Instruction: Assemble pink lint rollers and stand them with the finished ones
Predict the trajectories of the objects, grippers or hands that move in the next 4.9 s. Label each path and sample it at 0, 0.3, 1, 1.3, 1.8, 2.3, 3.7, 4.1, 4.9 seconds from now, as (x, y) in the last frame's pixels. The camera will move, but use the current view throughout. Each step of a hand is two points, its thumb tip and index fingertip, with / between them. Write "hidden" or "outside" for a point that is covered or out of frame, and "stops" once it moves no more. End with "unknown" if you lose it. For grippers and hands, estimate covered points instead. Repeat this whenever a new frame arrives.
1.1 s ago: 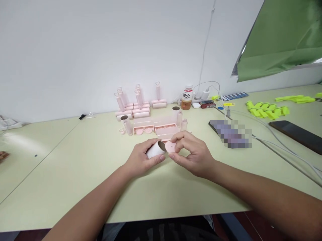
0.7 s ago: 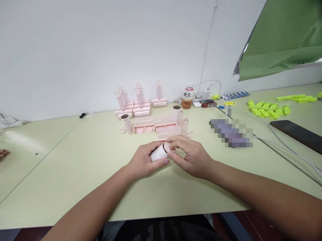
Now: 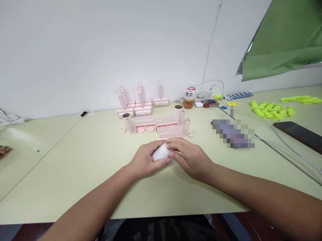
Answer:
white adhesive roll: (160, 153) (157, 147) (144, 146) (147, 142) (153, 142) (162, 144) (163, 152) (151, 140) (156, 144)
round pink end cap: (167, 149) (164, 142) hidden hidden hidden hidden hidden hidden hidden
round pink end cap: hidden hidden hidden hidden (172, 144) (177, 141) (169, 135) (152, 124) (157, 129)
pink roller frame: (173, 141) (173, 141) (173, 141) (173, 141) (173, 141) (173, 141) (173, 141) (169, 141) (167, 158)
left hand: (171, 159)/(171, 144) (167, 151)/(165, 141) (141, 128)/(135, 133) (139, 128)/(138, 131) (144, 131)/(148, 135) (153, 134)/(156, 140) (165, 149)/(162, 133) (149, 133)/(153, 126) (159, 143)/(154, 127)
right hand: (171, 152)/(167, 150) (176, 151)/(176, 135) (169, 161)/(163, 151) (169, 160)/(167, 158) (171, 148)/(183, 151) (175, 147)/(183, 150) (184, 135)/(181, 130) (182, 148)/(183, 148) (169, 141)/(175, 147)

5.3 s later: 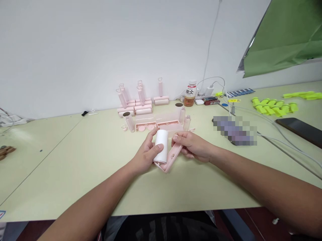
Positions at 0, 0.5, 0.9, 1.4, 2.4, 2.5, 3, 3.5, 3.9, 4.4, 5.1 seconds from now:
white adhesive roll: (161, 146) (163, 149) (163, 149) (167, 153) (165, 155) (165, 155) (164, 151) (163, 145) (161, 143) (148, 138) (145, 137)
round pink end cap: (163, 131) (166, 134) (167, 134) (175, 148) (173, 158) (173, 158) (171, 152) (171, 144) hidden hidden hidden
pink roller frame: (172, 157) (173, 159) (172, 159) (177, 153) (178, 152) (179, 152) (177, 148) (174, 144) (171, 141) (156, 140) (153, 139)
left hand: (164, 145)/(159, 130) (165, 148)/(164, 132) (165, 150)/(165, 133) (170, 162)/(174, 138) (178, 173)/(172, 142) (178, 173)/(172, 142) (176, 165)/(168, 142) (170, 153)/(165, 138) (167, 148)/(163, 136) (152, 130)/(153, 137) (145, 126)/(154, 136)
right hand: (170, 136)/(175, 146) (170, 136)/(174, 148) (171, 135)/(171, 149) (173, 136)/(172, 151) (170, 164)/(178, 159) (170, 163)/(178, 160) (169, 156)/(171, 152) (168, 153)/(165, 139) (171, 147)/(166, 136) (185, 126)/(187, 115) (185, 121)/(186, 121)

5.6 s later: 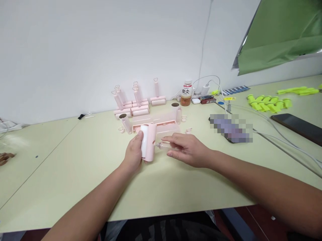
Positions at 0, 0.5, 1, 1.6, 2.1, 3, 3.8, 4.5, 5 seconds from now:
white adhesive roll: (144, 141) (147, 140) (150, 143) (144, 138) (137, 134) (141, 136) (145, 139) (152, 132) (154, 131)
pink roller frame: (150, 143) (153, 144) (158, 147) (154, 142) (146, 136) (149, 140) (153, 141) (157, 127) (168, 110)
clear pink handle: (167, 145) (168, 146) (173, 149) (174, 143) (163, 132) (167, 139) (170, 139) (177, 126) (184, 121)
pink hanging loop cap: (188, 131) (188, 131) hidden hidden (189, 134) (187, 140) (187, 139) (201, 123) (201, 124)
left hand: (143, 129)/(150, 140) (152, 135)/(152, 140) (160, 140)/(157, 141) (156, 137)/(151, 136) (145, 130)/(144, 134) (150, 133)/(149, 134) (153, 136)/(152, 139) (155, 138)/(150, 128) (157, 142)/(155, 136)
right hand: (168, 152)/(161, 141) (172, 148)/(164, 146) (174, 150)/(166, 135) (189, 126)/(178, 119) (187, 131)/(189, 134) (179, 132)/(168, 131) (182, 135)/(181, 134) (195, 121)/(191, 125) (193, 121)/(188, 123)

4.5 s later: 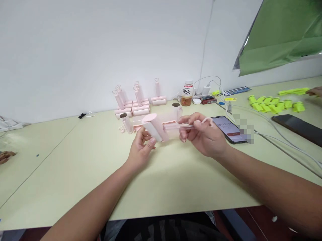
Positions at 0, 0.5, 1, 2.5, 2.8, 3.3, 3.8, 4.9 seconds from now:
white adhesive roll: (152, 132) (154, 131) (157, 130) (155, 136) (149, 141) hidden hidden hidden
pink roller frame: (157, 127) (169, 110) (161, 126) (160, 135) (155, 139) (151, 116) (160, 101) (158, 103)
clear pink handle: (179, 126) (184, 121) (180, 128) (177, 130) (171, 135) (165, 99) (158, 92) (157, 92)
pink hanging loop cap: (202, 123) (202, 125) (202, 125) (195, 125) (188, 130) (177, 86) (156, 82) (157, 82)
translucent roller cover: (172, 133) (172, 133) (161, 155) (143, 137) (147, 142) (148, 122) (160, 105) (159, 106)
left hand: (156, 138)/(151, 128) (157, 142)/(155, 136) (157, 145)/(154, 134) (148, 130)/(149, 129) (151, 132)/(153, 134) (145, 129)/(156, 137) (161, 141)/(163, 144) (161, 142)/(162, 145)
right hand: (196, 122)/(192, 125) (194, 121)/(189, 123) (195, 122)/(189, 126) (192, 119)/(189, 125) (185, 122)/(181, 129) (168, 97)/(174, 94) (157, 90)/(159, 88) (173, 110)/(175, 106)

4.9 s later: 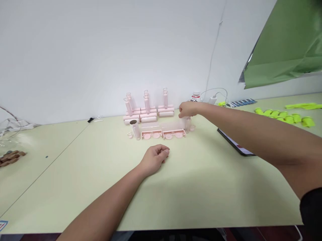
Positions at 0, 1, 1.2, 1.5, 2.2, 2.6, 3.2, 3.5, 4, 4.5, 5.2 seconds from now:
white adhesive roll: (185, 118) (161, 145) (163, 146) (163, 146) (165, 150) (168, 155) (169, 155) (168, 152) (161, 151) (158, 144) (162, 146)
round pink end cap: (179, 135) (179, 135) (179, 138) (179, 142) (182, 144) (178, 147) (176, 149) (174, 147) (163, 140) hidden hidden
round pink end cap: (169, 137) (169, 137) (169, 137) (169, 137) (169, 137) (169, 137) (169, 137) (169, 137) (169, 137) (172, 138) (176, 142)
left hand: (170, 150)/(170, 153) (170, 149)/(166, 143) (172, 151)/(168, 144) (172, 151)/(168, 144) (174, 155)/(170, 148) (179, 162)/(176, 153) (179, 162)/(177, 154) (178, 159)/(174, 151) (169, 148)/(163, 149) (156, 141)/(152, 136) (156, 143)/(154, 142)
right hand: (180, 118)/(183, 115) (177, 147)/(175, 143) (177, 145)/(175, 140) (179, 150)/(177, 143) (178, 148)/(179, 145) (177, 153)/(183, 152) (175, 156)/(178, 153) (178, 154)/(181, 147) (173, 145)/(167, 135) (175, 148)/(171, 146) (176, 147)/(181, 147)

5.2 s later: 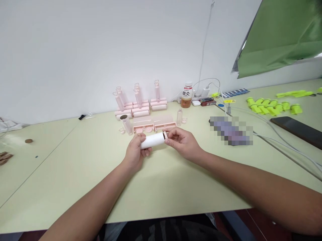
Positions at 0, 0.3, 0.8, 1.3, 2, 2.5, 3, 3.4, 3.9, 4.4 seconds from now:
white adhesive roll: (152, 140) (155, 140) (155, 138) (150, 135) (144, 133) (149, 140) (155, 147) (156, 149) (156, 146) (158, 149)
round pink end cap: (166, 135) (166, 135) (164, 131) (155, 125) (145, 120) hidden hidden hidden (163, 141) (164, 149)
pink roller frame: (165, 127) (165, 127) (165, 127) (167, 125) (168, 140) (167, 152) (165, 159) (166, 159) (166, 153) (171, 148)
left hand: (146, 137)/(144, 137) (150, 137)/(151, 139) (160, 143)/(157, 139) (155, 137)/(152, 136) (146, 130)/(147, 135) (152, 137)/(151, 137) (159, 146)/(158, 135) (161, 148)/(161, 138) (155, 156)/(161, 133) (162, 157)/(166, 141)
right hand: (165, 140)/(170, 140) (165, 140)/(170, 140) (174, 134)/(177, 125) (177, 132)/(173, 126) (179, 133)/(175, 133) (170, 138)/(170, 139) (163, 141)/(167, 146) (164, 138)/(168, 145) (165, 146)/(168, 147) (161, 157)/(166, 154)

